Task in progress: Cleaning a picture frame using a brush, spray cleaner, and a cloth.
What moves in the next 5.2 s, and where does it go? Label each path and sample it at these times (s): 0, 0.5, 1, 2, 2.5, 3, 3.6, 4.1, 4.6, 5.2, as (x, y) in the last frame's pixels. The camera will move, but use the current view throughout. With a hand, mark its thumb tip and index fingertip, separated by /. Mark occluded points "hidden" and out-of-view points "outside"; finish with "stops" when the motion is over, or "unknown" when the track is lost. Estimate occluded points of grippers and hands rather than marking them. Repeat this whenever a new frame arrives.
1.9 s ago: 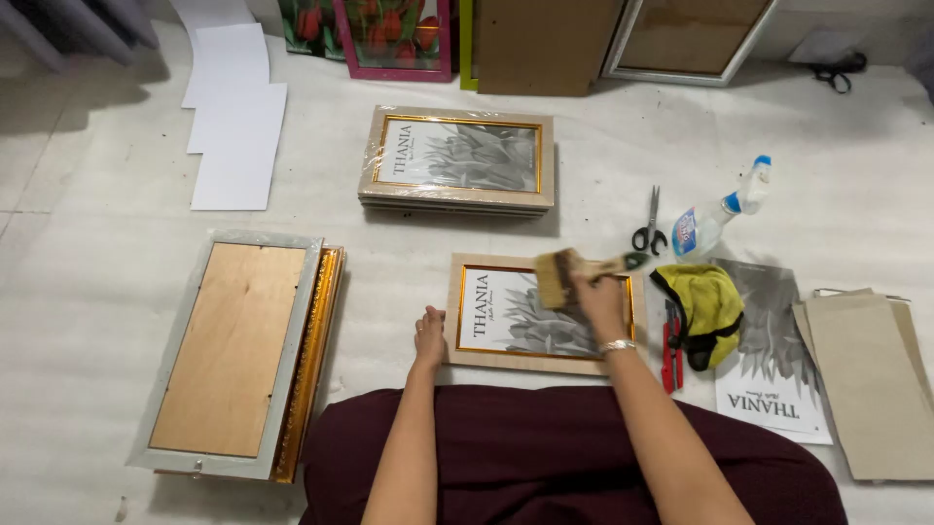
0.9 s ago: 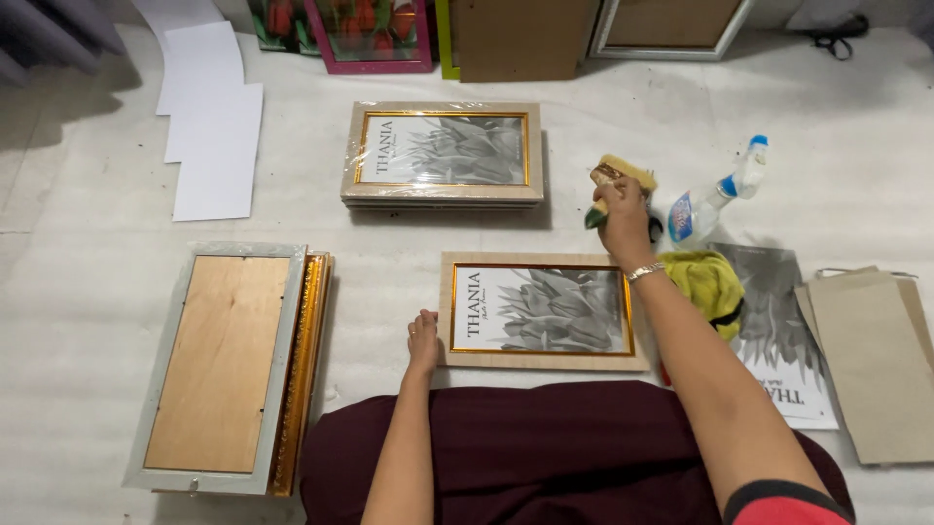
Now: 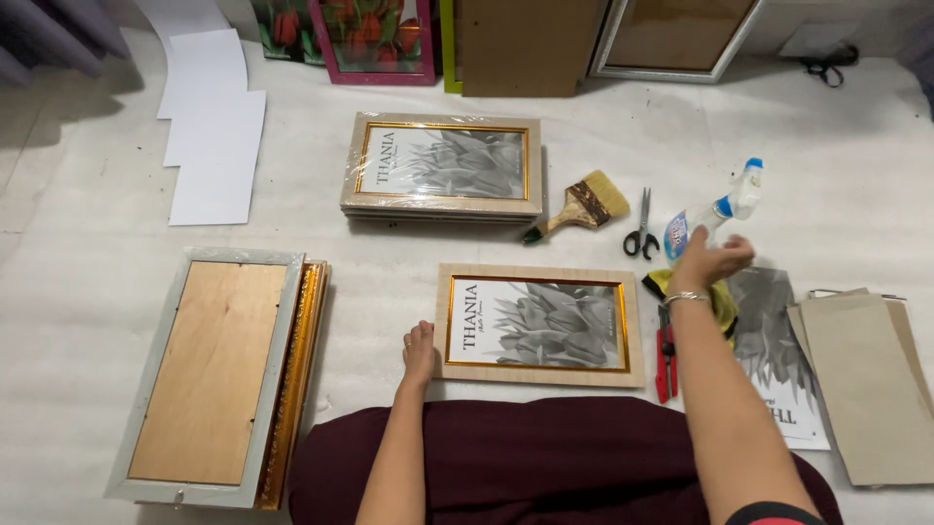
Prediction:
clear spray bottle with blue nozzle: (709, 219) (696, 216) (644, 320) (594, 357) (713, 250) (710, 217) stops
yellow cloth with black trim: (708, 303) (708, 303) (708, 303) (708, 303) (708, 303) (708, 303) (710, 315) (477, 372) (512, 382) (558, 389)
right hand: (704, 232)/(735, 237) (688, 198)/(721, 190) (610, 253)/(619, 289) (542, 331)/(557, 335) (714, 214)/(746, 198) (702, 233)/(739, 209) (711, 301)/(715, 282) (492, 353)/(471, 334) (514, 374)/(500, 352) (554, 366)/(546, 348)

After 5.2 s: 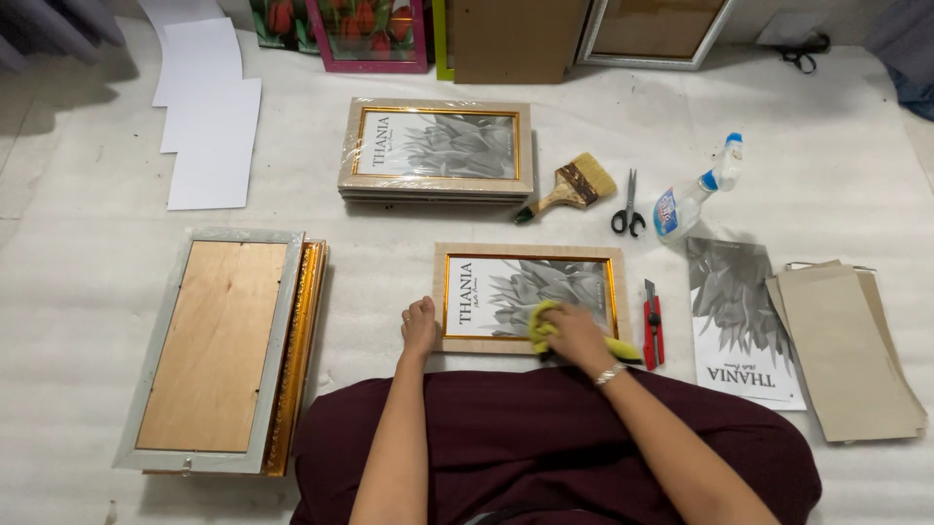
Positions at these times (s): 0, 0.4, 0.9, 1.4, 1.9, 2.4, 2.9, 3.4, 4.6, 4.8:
yellow cloth with black trim: (560, 330) (466, 325) (597, 297) (479, 304) (542, 287) (560, 298) (464, 273) (580, 282) (466, 279) (509, 278)
left hand: (426, 294)/(425, 304) (422, 295)/(426, 305) (426, 296)/(426, 304) (442, 322)/(431, 308) stops
right hand: (550, 336)/(543, 320) (450, 334)/(452, 319) (587, 305)/(600, 284) (471, 318)/(475, 290) (541, 294)/(545, 277) (551, 309)/(566, 293) (462, 288)/(464, 263) (577, 295)/(584, 280) (464, 296)/(459, 272) (505, 290)/(507, 268)

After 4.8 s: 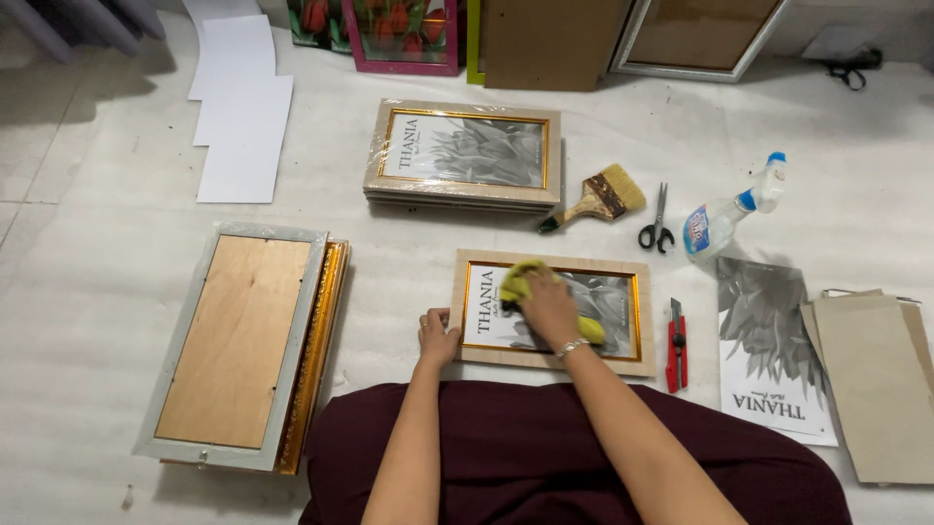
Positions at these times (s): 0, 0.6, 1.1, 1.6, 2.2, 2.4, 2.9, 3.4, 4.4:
yellow cloth with black trim: (531, 290) (606, 300) (477, 308) (585, 312) (525, 314) (483, 315) (610, 339) (548, 342) (648, 351)
left hand: (460, 331)/(449, 315) (459, 330)/(448, 313) (456, 331)/(447, 314) (458, 332)/(448, 313) (459, 330)/(449, 313) (459, 327)/(448, 312) (458, 331)/(449, 314) (460, 326)/(449, 313) (454, 307)/(450, 311)
right hand: (526, 300)/(529, 278) (591, 305)/(613, 291) (468, 325)/(473, 297) (576, 321)/(585, 300) (524, 324)/(528, 304) (478, 329)/(472, 310) (611, 343)/(597, 330) (547, 345)/(533, 333) (641, 347)/(627, 337)

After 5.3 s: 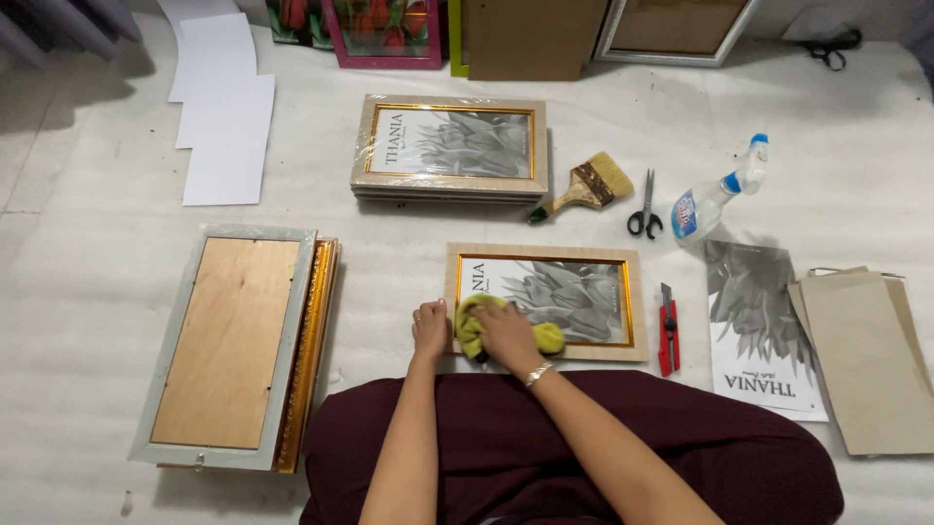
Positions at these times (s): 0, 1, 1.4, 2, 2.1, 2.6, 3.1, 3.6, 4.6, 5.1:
yellow cloth with black trim: (487, 322) (478, 306) (524, 290) (606, 287) (588, 283) (491, 281) (494, 285) (611, 286) (615, 334) (608, 283)
right hand: (484, 335)/(475, 312) (465, 322)/(464, 293) (512, 301)/(512, 278) (587, 287)/(604, 269) (567, 285)/(584, 267) (478, 290)/(483, 264) (485, 299)/(480, 272) (594, 291)/(608, 270) (615, 345)/(621, 326) (600, 281)/(612, 272)

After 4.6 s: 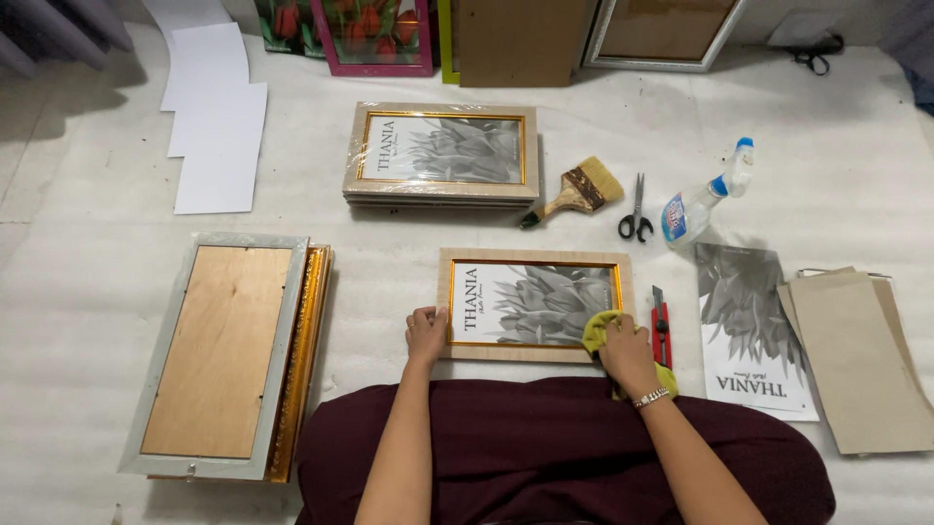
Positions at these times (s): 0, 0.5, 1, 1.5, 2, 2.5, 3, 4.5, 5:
yellow cloth with black trim: (609, 337) (601, 286) (475, 289) (553, 299) (577, 299) (466, 309) (589, 306) (588, 320) (472, 318)
right hand: (608, 347)/(614, 328) (593, 284)/(605, 275) (470, 296)/(468, 275) (544, 314)/(544, 289) (556, 310)/(575, 291) (455, 330)/(459, 302) (575, 317)/(587, 296) (586, 330)/(589, 309) (460, 335)/(456, 315)

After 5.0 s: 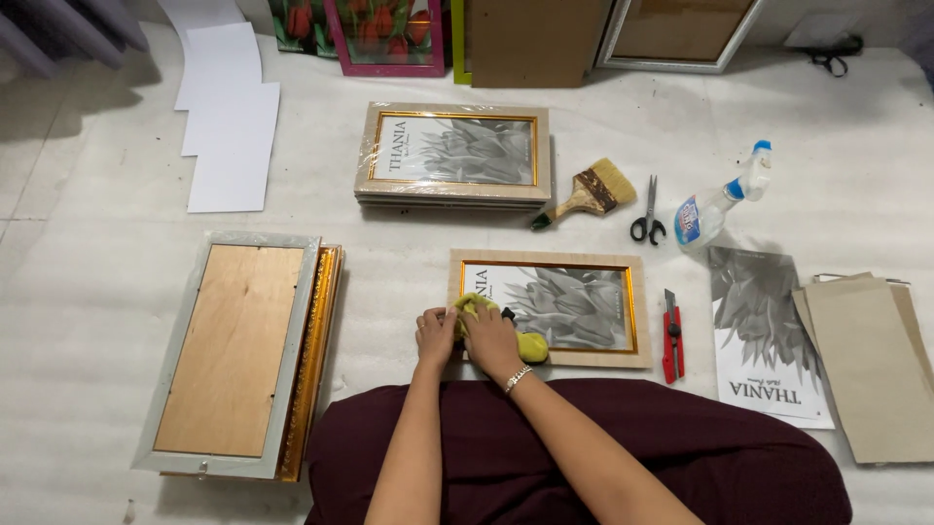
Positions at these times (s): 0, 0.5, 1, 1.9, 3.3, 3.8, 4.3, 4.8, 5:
yellow cloth with black trim: (482, 319) (597, 331) (558, 334) (606, 332) (619, 311) (483, 317) (564, 300) (562, 294) (493, 300)
right hand: (470, 336)/(465, 316) (595, 341)/(592, 322) (554, 339)/(550, 322) (609, 341)/(604, 325) (611, 318)/(622, 302) (476, 331)/(476, 308) (556, 306)/(559, 286) (552, 301)/(562, 284) (485, 310)/(485, 290)

